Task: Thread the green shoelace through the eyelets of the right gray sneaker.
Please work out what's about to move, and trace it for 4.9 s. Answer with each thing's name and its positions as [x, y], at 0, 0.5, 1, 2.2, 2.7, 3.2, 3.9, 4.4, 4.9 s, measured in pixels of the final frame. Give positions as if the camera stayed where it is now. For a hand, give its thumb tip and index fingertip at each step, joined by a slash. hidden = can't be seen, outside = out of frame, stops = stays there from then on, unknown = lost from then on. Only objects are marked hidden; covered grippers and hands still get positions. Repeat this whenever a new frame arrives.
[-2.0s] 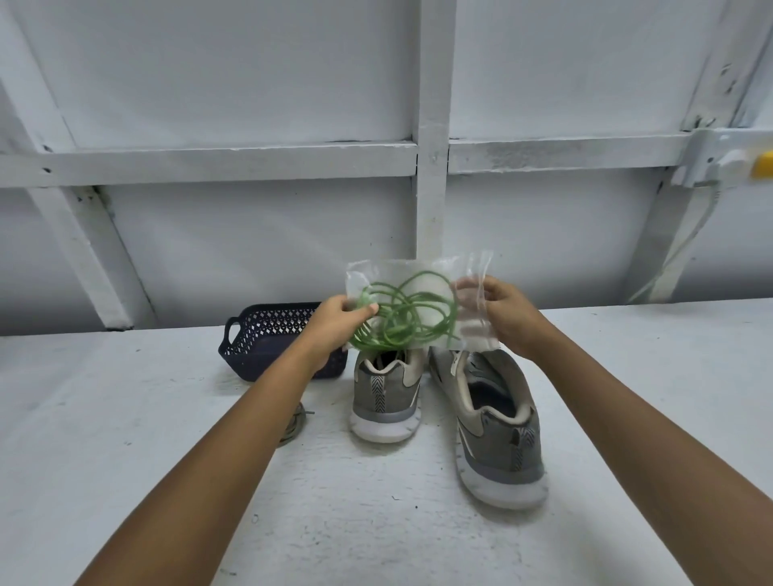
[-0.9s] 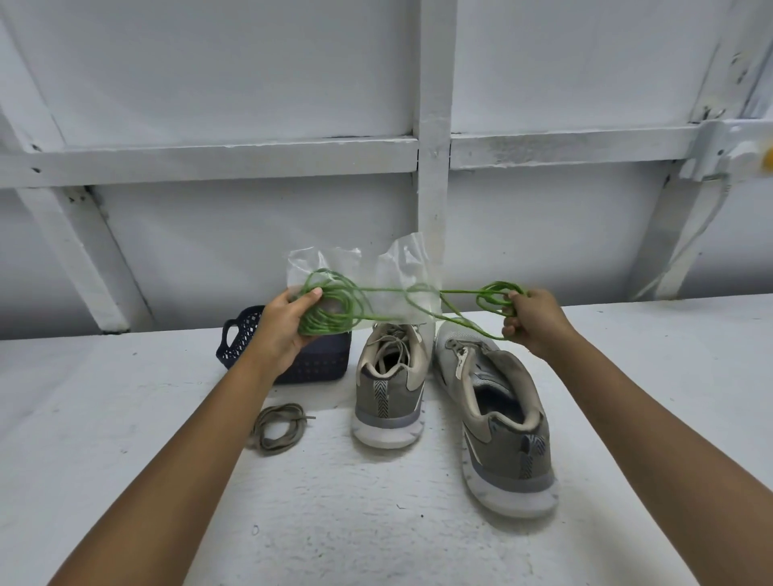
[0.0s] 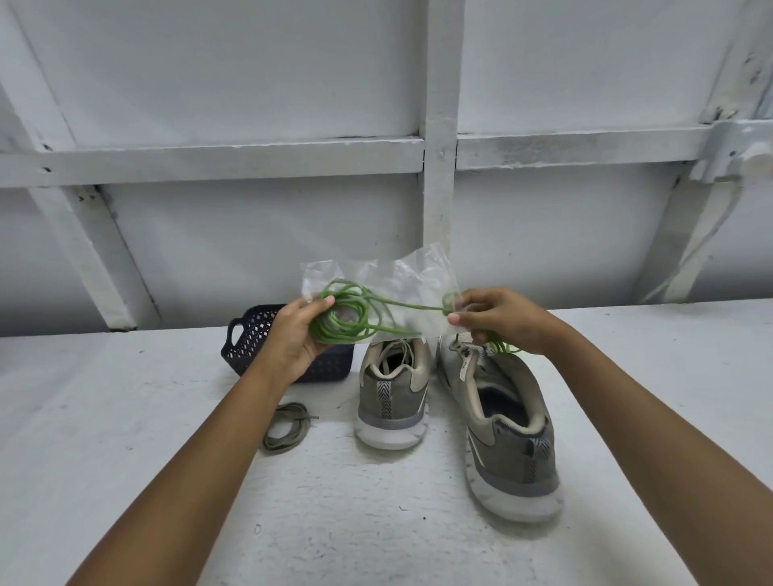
clear plastic bag with spare green lace: [377, 297] [356, 295] [354, 291] [343, 294] [349, 289] [314, 297] [297, 340] stops
green shoelace: [493, 342] [494, 317] [460, 305] [480, 328] [482, 332] [482, 332] [482, 332] [482, 332] [508, 345]
left hand: [333, 300]/[339, 298] [314, 302]/[320, 293] [312, 300]/[319, 289] [303, 302]/[307, 292] [308, 297]/[313, 286] [279, 299]/[253, 283] [271, 329]/[270, 326] [422, 306]/[422, 305] [447, 329]/[446, 331]
right hand: [447, 320]/[449, 318] [510, 292]/[499, 300] [436, 309]/[440, 265] [484, 304]/[485, 321] [445, 251]/[429, 264] [384, 288]/[372, 272] [327, 329]/[343, 329] [478, 300]/[477, 304] [503, 338]/[504, 349]

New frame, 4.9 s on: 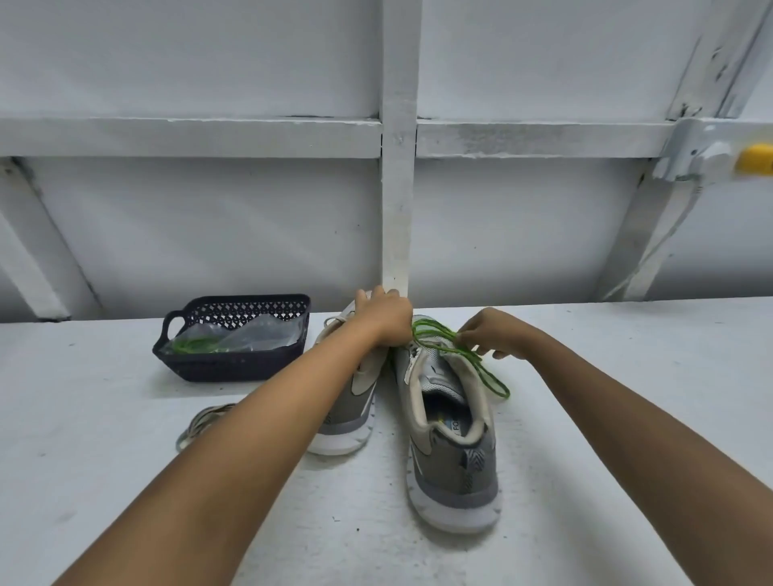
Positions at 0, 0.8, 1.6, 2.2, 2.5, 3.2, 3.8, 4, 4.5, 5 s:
green shoelace: [457, 346] [450, 319] [410, 291] [392, 290] [426, 338] [440, 346] [446, 279] [437, 332] [444, 329] [448, 343]
left hand: [402, 326]/[401, 328] [391, 285]/[395, 282] [400, 296]/[408, 295] [396, 275]/[397, 283] [388, 294]/[400, 297] [403, 304]/[404, 304] [281, 192]/[275, 190] [311, 236]/[310, 237] [419, 332]/[422, 335] [420, 350]/[424, 354]
right hand: [459, 336]/[460, 347] [419, 273]/[419, 289] [399, 303]/[398, 301] [382, 302]/[380, 306] [401, 270]/[394, 281] [426, 282]/[423, 289] [490, 275]/[485, 282] [468, 305]/[472, 310] [472, 343]/[466, 347] [474, 350]/[472, 360]

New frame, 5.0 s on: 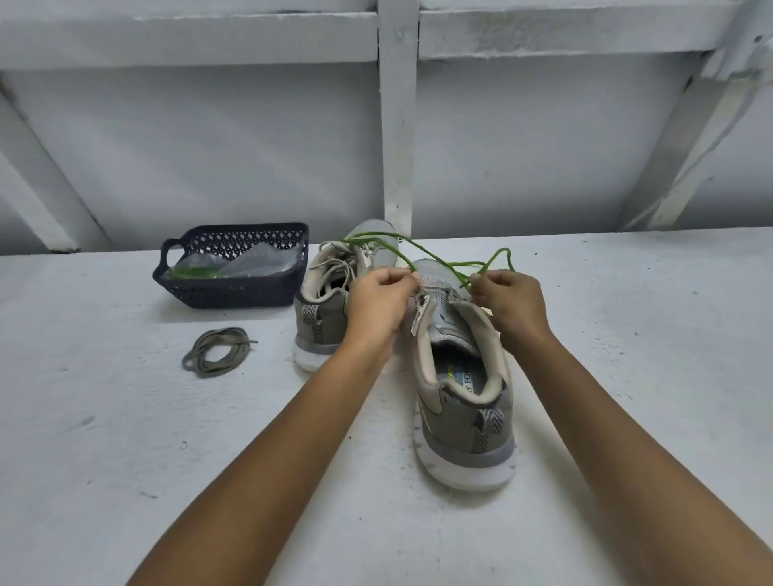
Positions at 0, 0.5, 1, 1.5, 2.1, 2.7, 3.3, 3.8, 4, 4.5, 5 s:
green shoelace: [437, 259] [440, 259] [439, 258] [441, 256] [432, 253] [420, 244] [424, 248] [426, 249] stops
left hand: [416, 274]/[419, 278] [415, 265]/[412, 272] [400, 274]/[404, 281] [398, 280]/[401, 284] [413, 293]/[417, 311] [406, 292]/[416, 305] [402, 287]/[413, 308] [417, 291]/[422, 310] [409, 286]/[409, 302] [410, 279]/[406, 281] [408, 285]/[407, 294]
right hand: [474, 275]/[471, 285] [468, 282]/[466, 293] [465, 283]/[464, 296] [456, 286]/[465, 295] [458, 292]/[462, 293] [450, 282]/[443, 288] [423, 300]/[427, 301] [426, 302]/[427, 309] [428, 295]/[428, 298] stops

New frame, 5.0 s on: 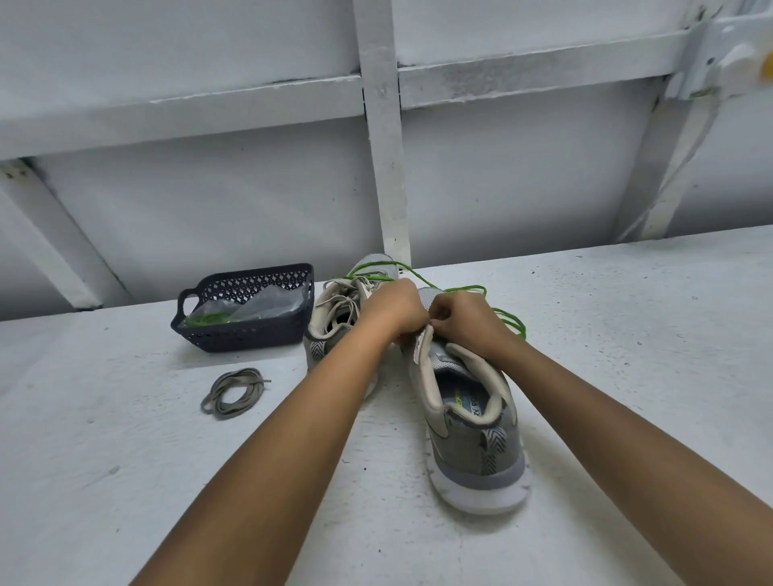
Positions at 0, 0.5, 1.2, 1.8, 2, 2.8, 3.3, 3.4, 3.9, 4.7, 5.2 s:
green shoelace: [428, 282] [428, 282] [428, 282] [444, 291] [441, 287] [440, 297] [433, 294] [434, 291] [429, 278] [427, 299] [418, 335]
left hand: [410, 314]/[410, 322] [402, 325]/[415, 330] [425, 320]/[421, 318] [450, 326]/[440, 315] [447, 324]/[437, 317] [428, 261]/[431, 256] [430, 256]/[427, 253] [426, 263]/[418, 247] [478, 321]/[420, 300] [424, 269]/[424, 303] [441, 283]/[456, 297]
right hand: [431, 322]/[431, 323] [432, 324]/[430, 322] [432, 308]/[436, 309] [423, 230]/[421, 234] [416, 224]/[413, 231] [421, 248]/[420, 248] [423, 274]/[409, 282] [424, 269]/[412, 281] [417, 235]/[406, 252] [371, 274]/[355, 275] [442, 309]/[448, 319]

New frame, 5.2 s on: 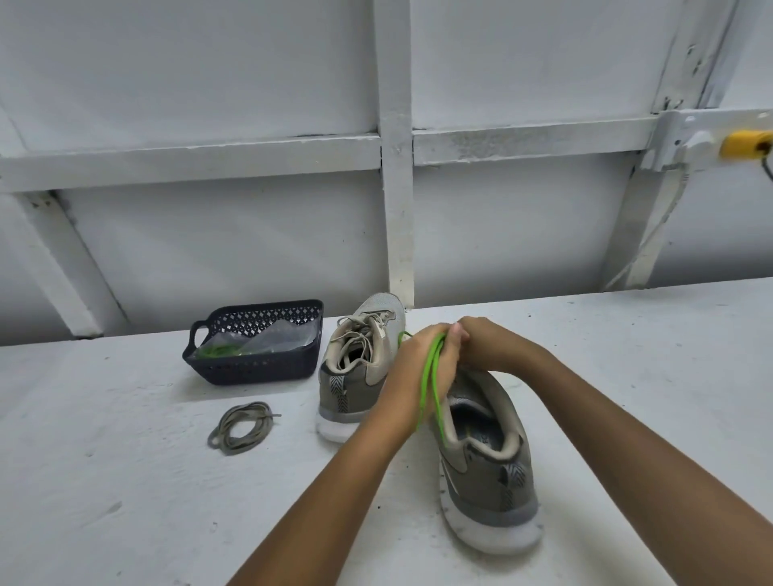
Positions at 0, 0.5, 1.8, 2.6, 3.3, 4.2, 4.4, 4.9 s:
green shoelace: [431, 372] [459, 351] [483, 356] [480, 363] [472, 357] [487, 425] stops
left hand: [455, 323]/[468, 337] [473, 368]/[443, 351] [438, 349]/[448, 362] [430, 360]/[444, 352] [465, 361]/[431, 344] [444, 352]/[460, 370] [441, 355]/[457, 374] [442, 354]/[454, 373]
right hand: [452, 348]/[459, 357] [430, 288]/[426, 303] [463, 323]/[466, 327] [444, 297]/[447, 311] [438, 287]/[428, 292] [472, 321]/[471, 331] [475, 342]/[480, 358] [476, 333]/[475, 336]

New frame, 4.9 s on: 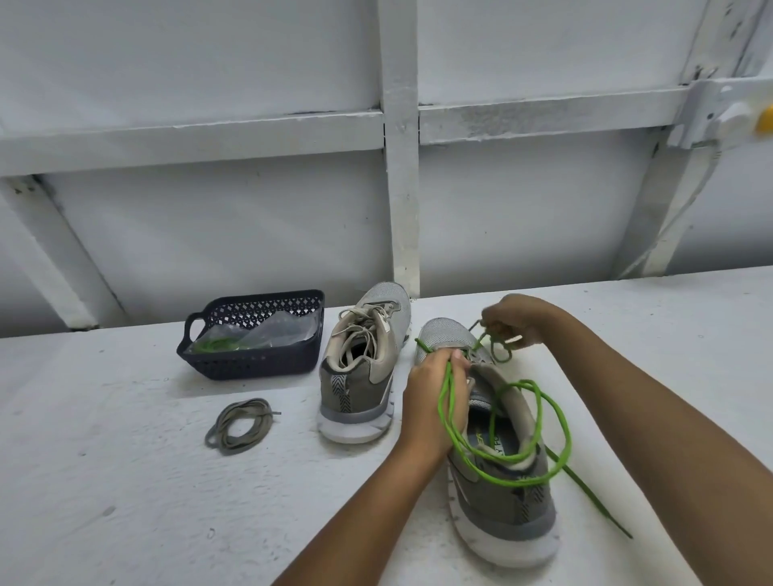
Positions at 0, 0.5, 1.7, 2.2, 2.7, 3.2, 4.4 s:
green shoelace: [495, 423] [489, 407] [506, 434] [511, 439] [505, 438] [503, 436] [495, 444]
left hand: [451, 350]/[463, 369] [453, 349]/[465, 370] [448, 340]/[457, 347] [472, 346]/[477, 350] [473, 354]/[474, 342] [468, 366]/[468, 344] [458, 371]/[451, 356]
right hand: [486, 325]/[485, 329] [422, 228]/[411, 235] [455, 299]/[450, 286] [459, 346]/[443, 344] [467, 354]/[443, 336] [463, 361]/[447, 351] [491, 364]/[466, 352]

